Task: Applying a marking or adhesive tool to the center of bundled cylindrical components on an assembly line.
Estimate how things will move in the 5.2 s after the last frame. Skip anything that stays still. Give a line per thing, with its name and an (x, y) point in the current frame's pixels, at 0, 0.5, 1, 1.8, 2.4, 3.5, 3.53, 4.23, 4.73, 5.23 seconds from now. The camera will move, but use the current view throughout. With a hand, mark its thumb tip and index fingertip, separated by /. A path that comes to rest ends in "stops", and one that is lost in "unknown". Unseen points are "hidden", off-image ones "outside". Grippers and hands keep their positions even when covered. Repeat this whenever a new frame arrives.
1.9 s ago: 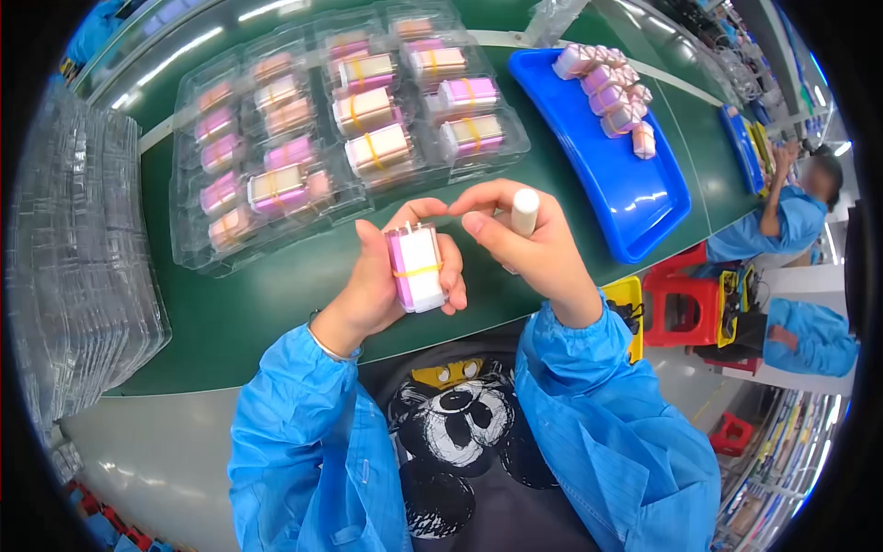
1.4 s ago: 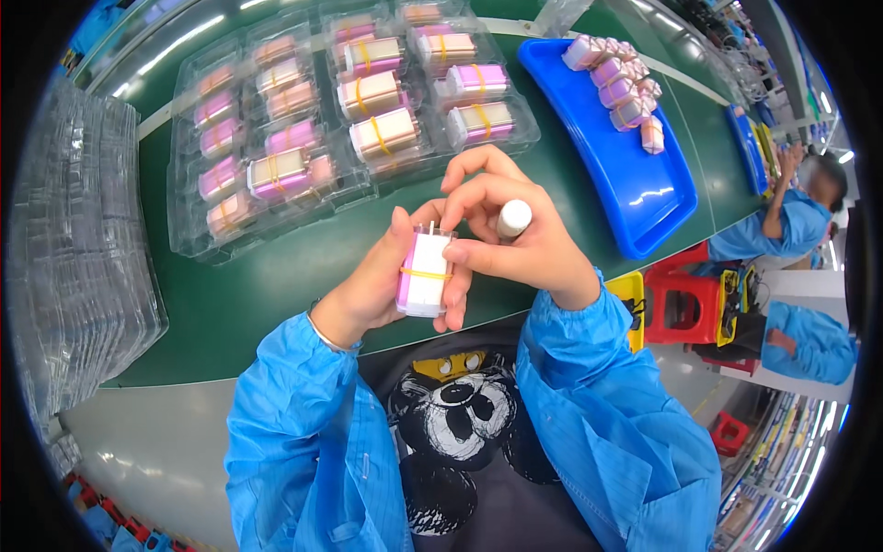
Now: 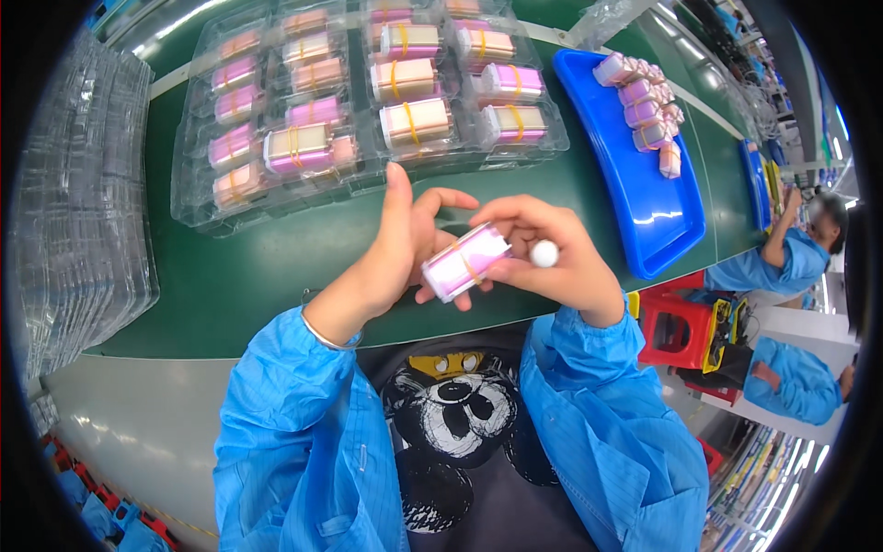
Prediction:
metal pronged tool with cream handle: (541, 254) (591, 254) (599, 247) (650, 131) (685, 140) (593, 245) (591, 246) (562, 245) (567, 259) (549, 258)
rubber-banded pink and white bundle: (466, 264) (515, 231) (519, 219) (422, 174) (311, 90) (298, 94) stops
rubber-banded pink and white bundle: (650, 135) (650, 135) (650, 135) (642, 120) (663, 122) (474, 245) (475, 244) (473, 243) (463, 255) (464, 257)
left hand: (384, 160)/(474, 214) (460, 205)/(480, 211) (487, 264)/(485, 182) (393, 208)/(375, 184) (301, 116)/(298, 75) (459, 267)/(482, 221) (459, 268)/(483, 221) (460, 268)/(484, 220) (467, 281)/(472, 236) (463, 278)/(473, 236)
right hand: (491, 279)/(476, 223) (524, 260)/(539, 195) (536, 248)/(544, 190) (637, 129)/(653, 107) (663, 131)/(677, 110) (645, 260)/(610, 264) (634, 266)/(605, 265) (562, 277)/(565, 272) (594, 284)/(582, 286) (545, 288)/(554, 291)

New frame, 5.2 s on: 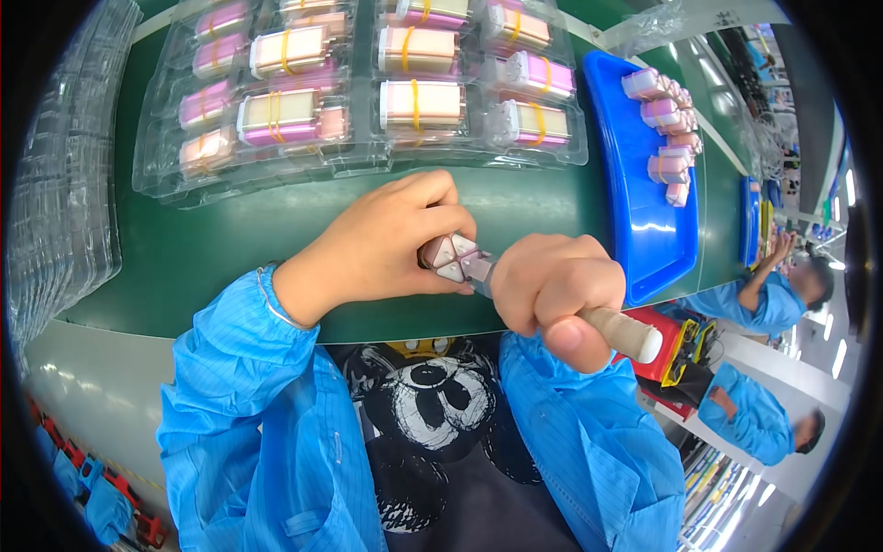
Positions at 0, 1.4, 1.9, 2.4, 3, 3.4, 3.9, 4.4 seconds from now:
metal pronged tool with cream handle: (555, 301) (594, 307) (547, 314) (548, 314) (508, 209) (479, 202) (620, 286) (564, 309)
rubber-banded pink and white bundle: (451, 257) (434, 254) (432, 262) (433, 253) (410, 250) (416, 253) (450, 242) (450, 250)
left hand: (447, 280)/(466, 239) (435, 292)/(475, 229) (438, 288)/(450, 256) (446, 288)/(450, 250) (329, 135)/(463, 183) (354, 139)/(454, 184) (458, 257)/(469, 219) (454, 263)/(456, 230)
right hand: (547, 341)/(551, 332) (635, 337)/(602, 333) (570, 347)/(552, 339) (536, 344)/(535, 338) (445, 207)/(430, 209) (417, 216)/(411, 204) (702, 290)/(646, 282) (600, 366)/(561, 338)

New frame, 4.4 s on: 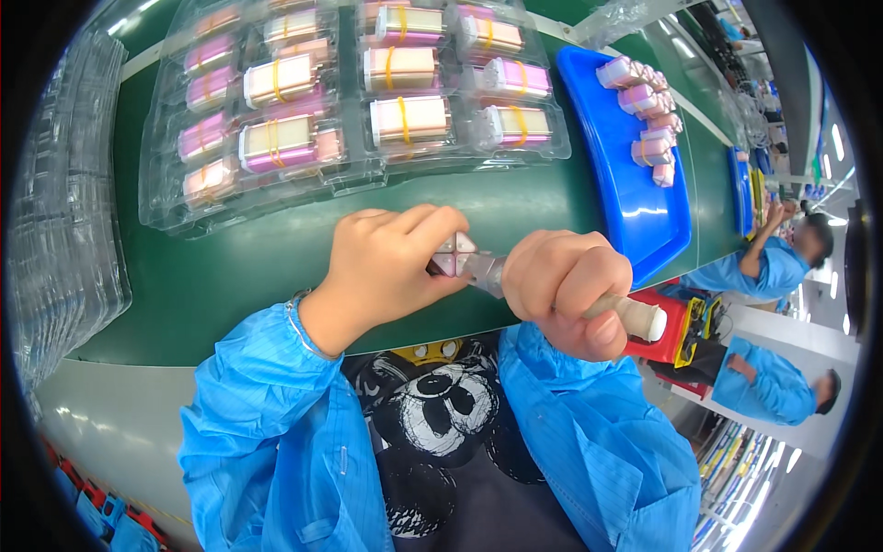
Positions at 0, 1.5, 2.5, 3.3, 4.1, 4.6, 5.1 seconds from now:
metal pronged tool with cream handle: (563, 293) (561, 237) (567, 235) (675, 166) (679, 210) (574, 277) (580, 297)
rubber-banded pink and white bundle: (451, 254) (429, 255) (476, 248) (449, 201) (180, 172) stops
rubber-banded pink and white bundle: (650, 152) (650, 152) (650, 152) (650, 152) (627, 168) (452, 253) (454, 264)
left hand: (457, 266)/(455, 234) (348, 173)/(464, 204) (366, 173)/(452, 202) (407, 228)/(422, 178) (164, 211)/(151, 154) (448, 296)/(467, 211) (437, 287)/(478, 249)
right hand: (602, 338)/(565, 321) (514, 229)/(507, 229) (506, 254)/(496, 212) (665, 156)/(666, 154) (637, 192)/(653, 167) (514, 270)/(518, 229) (601, 370)/(588, 327)

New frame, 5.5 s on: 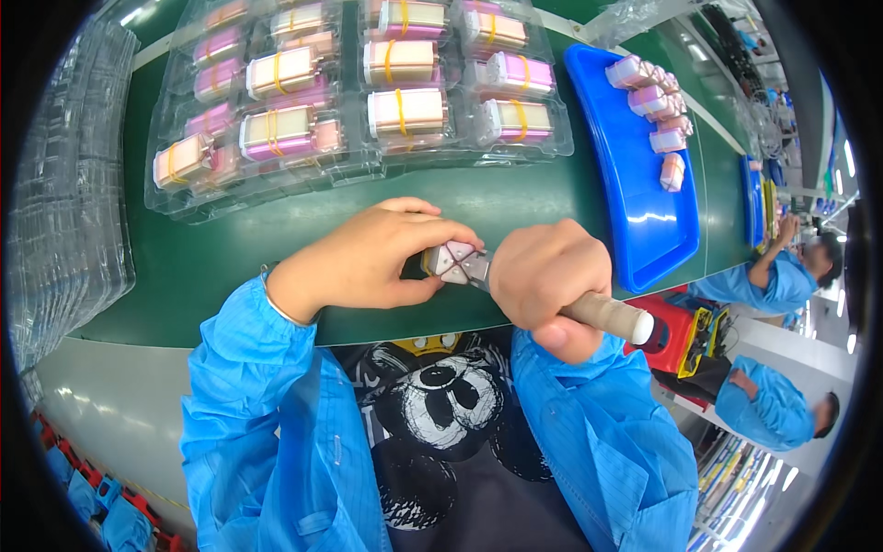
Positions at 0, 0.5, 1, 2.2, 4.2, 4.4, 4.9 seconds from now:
metal pronged tool with cream handle: (552, 295) (573, 297) (549, 305) (537, 308) (610, 220) stops
rubber-banded pink and white bundle: hidden hidden hidden hidden (683, 147) (654, 137) (671, 140)
left hand: (432, 283)/(473, 246) (452, 296)/(475, 248) (453, 298)/(474, 257) (452, 294)/(460, 259) unknown
right hand: (526, 348)/(551, 318) (575, 339)/(575, 331) (516, 331)/(532, 331) (495, 331)/(518, 334) (669, 157)/(704, 144) (638, 151)/(665, 129) (658, 151)/(681, 136)

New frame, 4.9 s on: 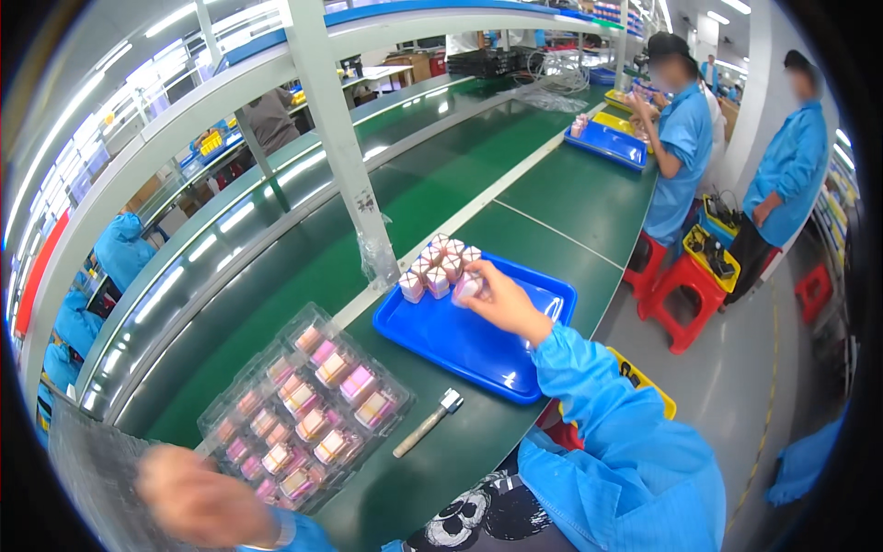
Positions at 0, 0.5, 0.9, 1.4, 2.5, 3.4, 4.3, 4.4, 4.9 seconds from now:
metal pronged tool with cream handle: (428, 424) (428, 424) (428, 424) (411, 439) (404, 442) (392, 474) (403, 486) stops
rubber-banded pink and white bundle: (468, 286) (394, 456) (414, 471) (408, 470) (414, 465) (418, 469) (421, 478) (417, 478) (416, 484)
left hand: (211, 496)/(203, 464) (410, 465)/(387, 444) (428, 476)/(414, 457) (426, 478)/(409, 457) (426, 475)/(410, 453) (428, 484)/(417, 456) (434, 484)/(419, 467) (433, 485)/(417, 464) (436, 491)/(418, 466)
right hand: (467, 305)/(471, 272) (409, 457)/(378, 432) (420, 388)/(408, 380) (428, 421)/(418, 415) (434, 429)/(442, 437) (408, 461)/(432, 466) (414, 478)/(438, 481) (414, 475)/(439, 478) (417, 466)/(438, 480)

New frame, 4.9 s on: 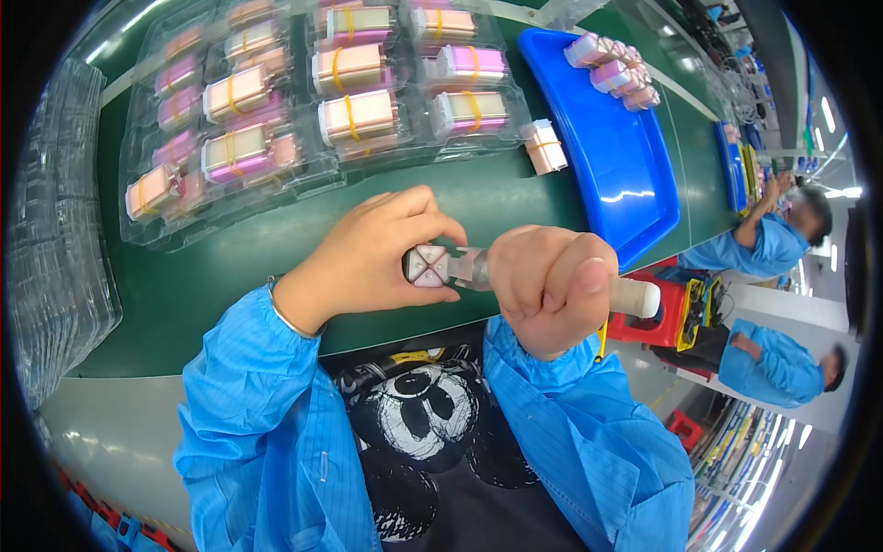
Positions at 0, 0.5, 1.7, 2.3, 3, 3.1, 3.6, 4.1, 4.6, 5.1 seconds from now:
metal pronged tool with cream handle: (555, 283) (531, 293) (603, 249) (464, 166) (569, 222) (576, 222) (542, 140) (572, 167) (519, 205) (533, 219)
rubber-banded pink and white bundle: (426, 265) (426, 266) (406, 238) (391, 242) (463, 202) (463, 203) (434, 188) (356, 201) (322, 215) (155, 139)
rubber-banded peach and white bundle: (544, 146) (544, 146) (544, 146) (544, 146) (544, 146) (544, 146) (529, 139) (543, 153) (489, 215) (490, 214)
left hand: (445, 292)/(459, 240) (435, 296)/(457, 247) (435, 290)/(434, 240) (302, 155)/(422, 186) (429, 232)/(433, 171) (430, 237)/(432, 170) (395, 228)/(387, 202) (330, 234)/(261, 233) (298, 237)/(258, 297) (136, 174)/(131, 133)
right hand: (592, 265)/(554, 302) (527, 280)/(523, 304) (620, 206)/(588, 244) (406, 180)/(404, 199) (498, 239)/(493, 183) (502, 240)/(496, 185) (522, 164)/(546, 121) (543, 169)/(557, 135) (489, 219)/(500, 180) (490, 235)/(500, 195)

